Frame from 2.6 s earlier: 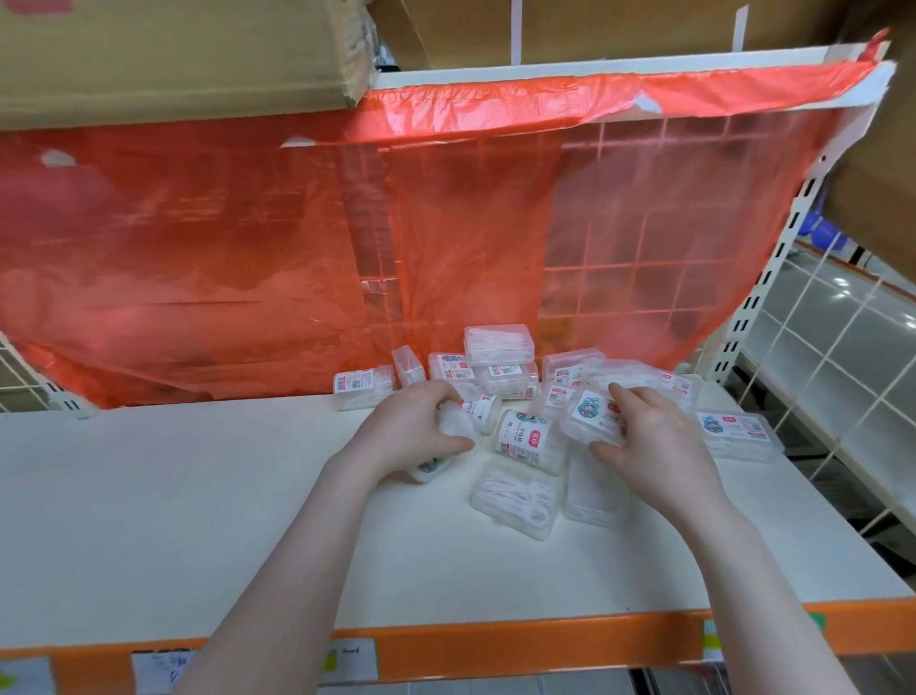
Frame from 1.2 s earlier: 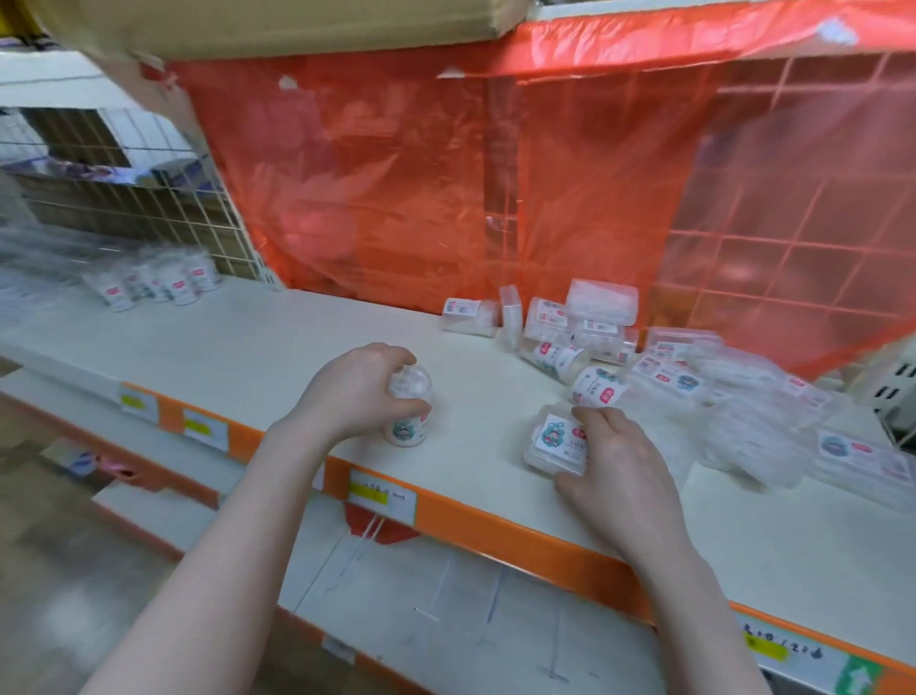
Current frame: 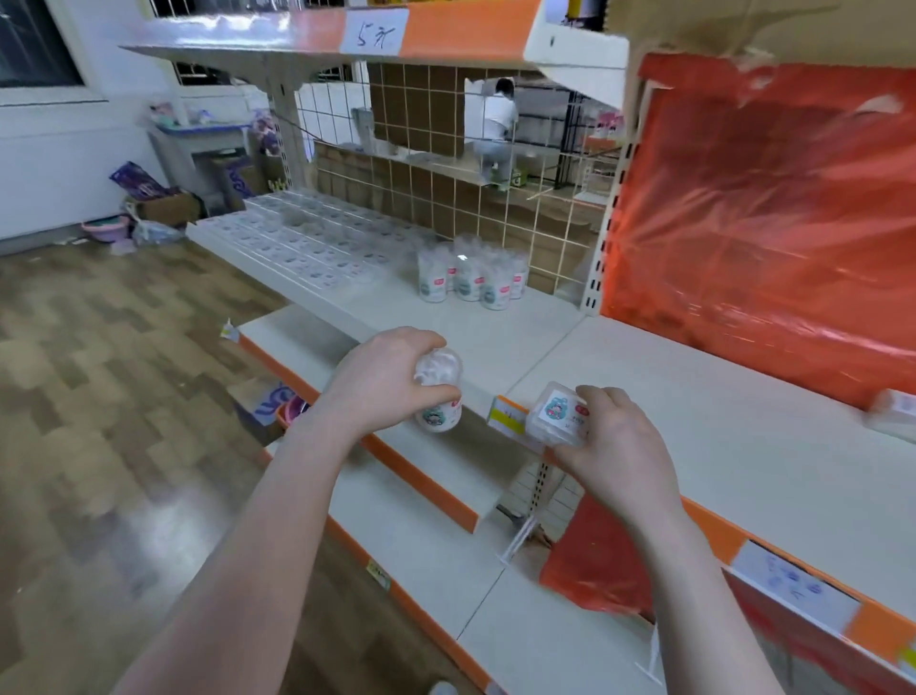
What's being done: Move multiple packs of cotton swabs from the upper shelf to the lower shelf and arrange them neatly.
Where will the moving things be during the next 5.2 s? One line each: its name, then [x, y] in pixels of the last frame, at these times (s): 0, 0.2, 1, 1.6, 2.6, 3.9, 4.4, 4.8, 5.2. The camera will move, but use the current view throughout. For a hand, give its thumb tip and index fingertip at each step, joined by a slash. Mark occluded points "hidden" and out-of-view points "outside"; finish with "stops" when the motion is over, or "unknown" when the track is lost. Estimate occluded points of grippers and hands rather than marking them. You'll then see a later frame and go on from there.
round clear cotton swab jar: [439, 390] [426, 332] [452, 273] [450, 281] [448, 278] hidden hidden hidden hidden
flat clear swab box: [557, 416] [518, 360] [487, 309] [482, 315] [474, 314] [294, 234] [289, 212] stops
left hand: [462, 387]/[446, 339] [448, 332]/[434, 293] [462, 271]/[470, 244] [461, 277]/[469, 257] [414, 270]/[409, 263] [242, 221]/[240, 206] [247, 218]/[245, 204] [251, 227]/[251, 220] [249, 223]/[250, 220]
right hand: [556, 441]/[573, 393] [515, 382]/[531, 346] [483, 322]/[502, 296] [475, 323]/[499, 295] [472, 331]/[488, 305] [289, 242]/[310, 223] [284, 216]/[301, 204] [287, 219]/[305, 201] [292, 218]/[305, 208]

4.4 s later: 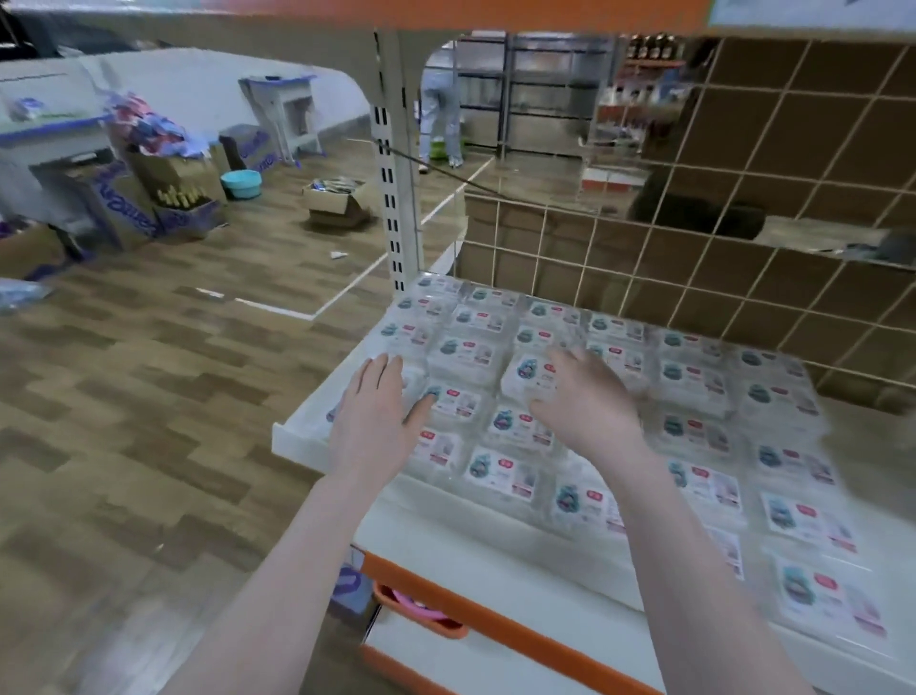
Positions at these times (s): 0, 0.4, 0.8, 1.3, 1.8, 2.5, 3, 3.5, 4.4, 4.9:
left hand: [426, 397]/[392, 358] [420, 405]/[395, 380] [421, 402]/[400, 383] [424, 402]/[406, 380] [590, 491]/[563, 421] outside unknown
right hand: [538, 393]/[543, 350] [522, 388]/[532, 336] [537, 386]/[541, 353] [597, 454]/[620, 426] outside unknown

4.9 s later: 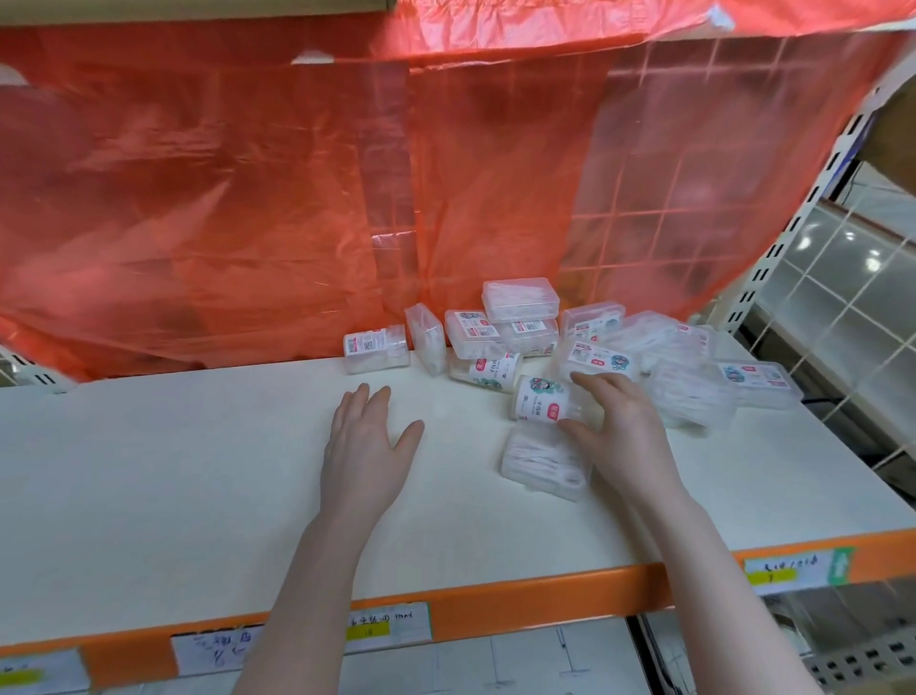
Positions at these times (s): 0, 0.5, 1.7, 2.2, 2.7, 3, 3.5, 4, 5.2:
round clear cotton swab jar: [550, 401] [547, 398] [486, 411] [496, 410] [500, 417] [507, 420] [506, 424] [493, 428] [475, 449]
round clear cotton swab jar: [375, 348] [375, 348] [384, 349] [395, 353] [383, 382] [397, 395] [385, 415] [370, 425] [320, 455]
left hand: [412, 414]/[379, 377] [395, 416]/[364, 381] [372, 358]/[365, 322] [377, 362]/[383, 325] [374, 349]/[389, 346] [407, 365]/[419, 357] [400, 395]/[399, 385] [385, 401]/[373, 375] [324, 461]/[326, 392]
right hand: [564, 424]/[572, 377] [561, 423]/[573, 372] [488, 415]/[469, 357] [498, 410]/[483, 353] [504, 418]/[491, 357] [508, 422]/[499, 358] [507, 426]/[496, 362] [494, 431]/[471, 372] [480, 450]/[442, 394]

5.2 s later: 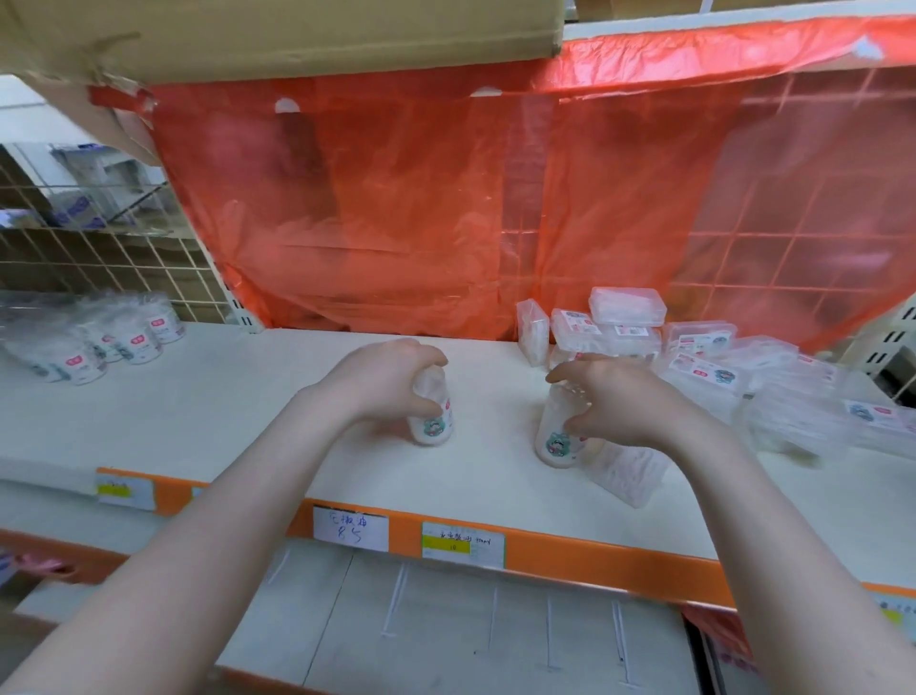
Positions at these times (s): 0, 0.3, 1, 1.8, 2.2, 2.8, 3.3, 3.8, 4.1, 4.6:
round clear cotton swab jar: [564, 424] [497, 432] [170, 440] [92, 353] [96, 359] stops
round clear cotton swab jar: [431, 407] [336, 414] outside outside outside outside stops
left hand: [439, 404]/[447, 353] [359, 406]/[364, 355] outside/[1, 390] outside outside outside/[2, 330] outside/[11, 338] outside/[22, 341] outside/[19, 339] outside/[16, 340]
right hand: [569, 421]/[542, 371] [496, 426]/[474, 376] [137, 438]/[142, 389] [69, 346]/[67, 314] [75, 352]/[72, 324] [72, 353]/[73, 322] [92, 367]/[120, 341] [119, 399]/[144, 389] stops

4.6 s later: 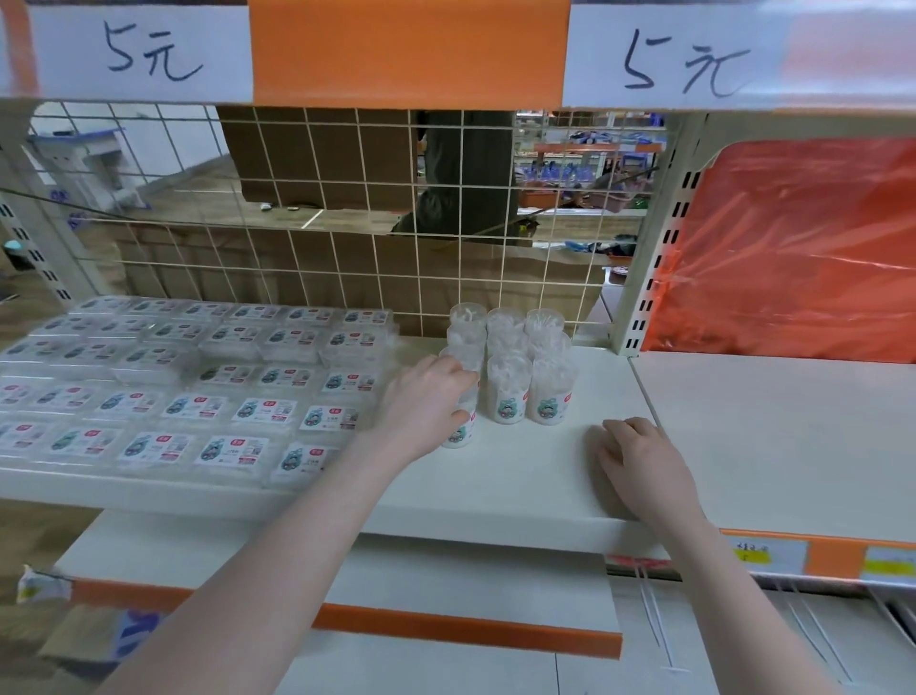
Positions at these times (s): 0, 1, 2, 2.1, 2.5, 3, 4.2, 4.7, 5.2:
left hand: [472, 404]/[474, 371] [841, 493]/[806, 423] outside outside outside outside outside outside outside
right hand: [607, 444]/[609, 427] outside outside outside outside outside outside outside outside

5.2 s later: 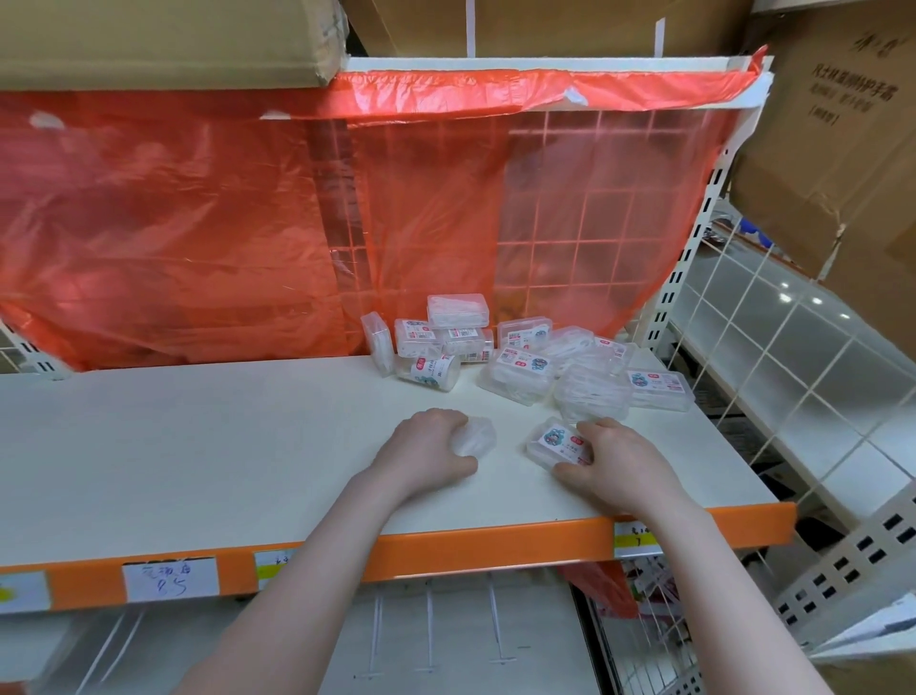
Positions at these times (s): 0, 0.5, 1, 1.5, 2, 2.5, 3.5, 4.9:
flat clear swab box: [558, 446] [557, 447] [559, 446] [554, 443] [469, 445] [104, 553] outside outside
flat clear swab box: [472, 438] [448, 433] [458, 428] [458, 432] [344, 463] outside outside outside
left hand: [468, 454]/[463, 423] [434, 406]/[446, 386] [471, 438]/[447, 409] [467, 444]/[450, 417] [348, 479]/[341, 431] outside outside outside
right hand: [554, 456]/[578, 447] [554, 455]/[572, 441] [557, 455]/[574, 441] [555, 455]/[566, 429] [474, 452]/[478, 420] [94, 572]/[127, 512] outside outside

